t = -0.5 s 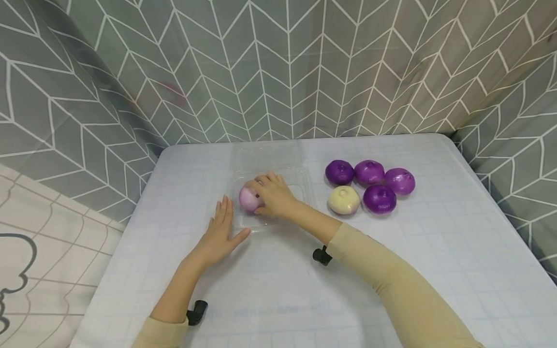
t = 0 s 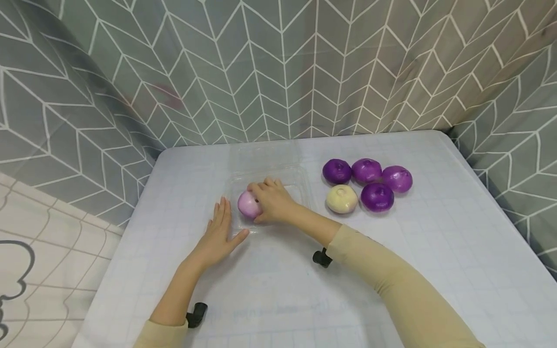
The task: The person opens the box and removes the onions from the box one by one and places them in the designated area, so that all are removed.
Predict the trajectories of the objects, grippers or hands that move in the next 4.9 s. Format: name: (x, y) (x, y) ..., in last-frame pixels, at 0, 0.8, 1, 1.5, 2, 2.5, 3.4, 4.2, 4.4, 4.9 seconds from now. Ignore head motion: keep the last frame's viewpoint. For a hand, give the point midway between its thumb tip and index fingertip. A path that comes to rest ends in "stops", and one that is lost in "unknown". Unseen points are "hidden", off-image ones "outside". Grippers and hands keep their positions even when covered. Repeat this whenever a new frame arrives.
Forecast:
pale pink onion: (251, 204) (274, 196) (286, 195) (305, 195) (314, 193) (320, 194) (349, 192) (407, 188) (412, 195) (407, 198)
right hand: (249, 207) (270, 199) (283, 198) (303, 199) (312, 197) (319, 198) (348, 196) (406, 190) (413, 195) (407, 199)

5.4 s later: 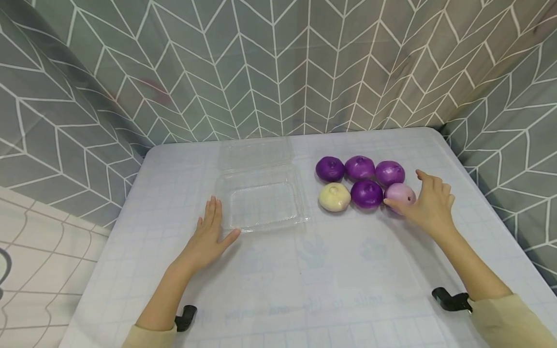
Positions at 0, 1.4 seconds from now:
right hand: (403, 186) (301, 170)

